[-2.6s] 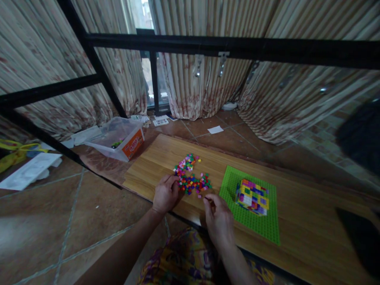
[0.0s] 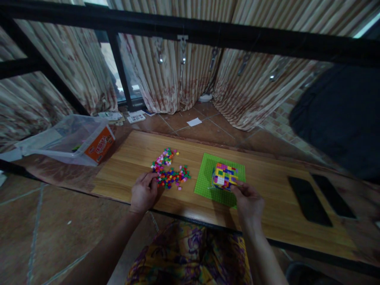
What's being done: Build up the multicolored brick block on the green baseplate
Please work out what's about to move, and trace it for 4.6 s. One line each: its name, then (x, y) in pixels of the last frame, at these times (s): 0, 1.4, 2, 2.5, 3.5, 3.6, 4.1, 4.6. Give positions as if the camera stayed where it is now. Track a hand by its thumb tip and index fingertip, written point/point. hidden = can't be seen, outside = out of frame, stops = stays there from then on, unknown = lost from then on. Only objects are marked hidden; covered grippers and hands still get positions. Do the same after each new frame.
right hand: (232, 184)/(234, 182) (231, 196)/(230, 195) (234, 184)/(232, 183) (234, 184)/(232, 183) (233, 182)/(236, 182) (233, 182)/(236, 181) (218, 187)/(218, 185) (186, 181)/(181, 181)

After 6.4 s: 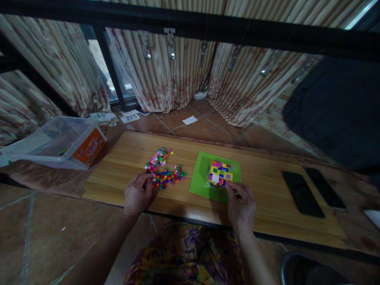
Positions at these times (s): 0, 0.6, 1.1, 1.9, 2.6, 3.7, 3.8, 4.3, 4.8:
right hand: (229, 185)/(226, 185) (228, 185)/(227, 186) (238, 188)/(237, 186) (182, 180)/(179, 179) (236, 191)/(234, 189) (233, 184)/(237, 176) (235, 183)/(238, 176) (229, 181)/(234, 177) (230, 180)/(234, 177)

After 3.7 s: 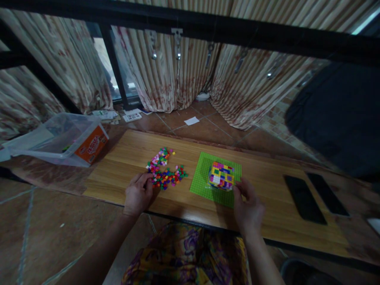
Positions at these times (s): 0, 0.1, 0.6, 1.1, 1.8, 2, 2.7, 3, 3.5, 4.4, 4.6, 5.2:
right hand: (235, 187)/(239, 179) (237, 185)/(240, 179) (231, 183)/(236, 180) (232, 183)/(236, 180) (184, 188)/(179, 186) (177, 185)/(174, 184) (214, 196)/(212, 195) (237, 189)/(237, 189) (233, 185)/(234, 185) (239, 184)/(240, 184) (246, 189)/(248, 191) (180, 185)/(175, 182)

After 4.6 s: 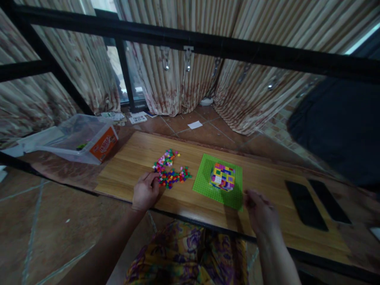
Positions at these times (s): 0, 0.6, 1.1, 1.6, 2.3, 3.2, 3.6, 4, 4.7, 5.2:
small yellow brick: hidden hidden hidden (233, 193) (230, 185) hidden hidden hidden hidden hidden
right hand: (248, 191)/(250, 193) (185, 184)/(180, 182) (185, 189)/(180, 189) (234, 193)/(232, 192) (230, 184)/(233, 186) (240, 186)/(241, 189) (192, 186)/(189, 185) (182, 175)/(178, 176) (216, 191)/(213, 191) (234, 187)/(232, 187)

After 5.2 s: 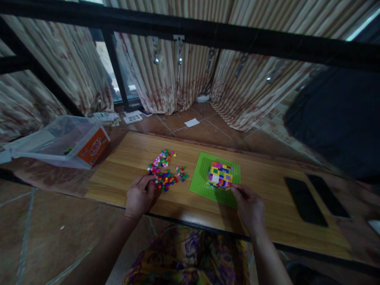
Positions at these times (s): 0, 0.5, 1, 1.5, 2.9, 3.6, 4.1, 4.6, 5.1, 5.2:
multicolored brick block on green baseplate: (218, 177) (218, 177) (218, 177) (218, 177) (230, 198) (260, 209) (258, 195) (235, 197) (224, 195) (220, 194)
right hand: (232, 187)/(231, 187) (231, 186)/(233, 186) (229, 185)/(231, 186) (232, 181)/(229, 176) (231, 184)/(232, 168) (256, 230)/(266, 175) (259, 191)/(261, 177) (235, 184)/(244, 177) (229, 197)/(230, 191) (226, 195)/(225, 190)

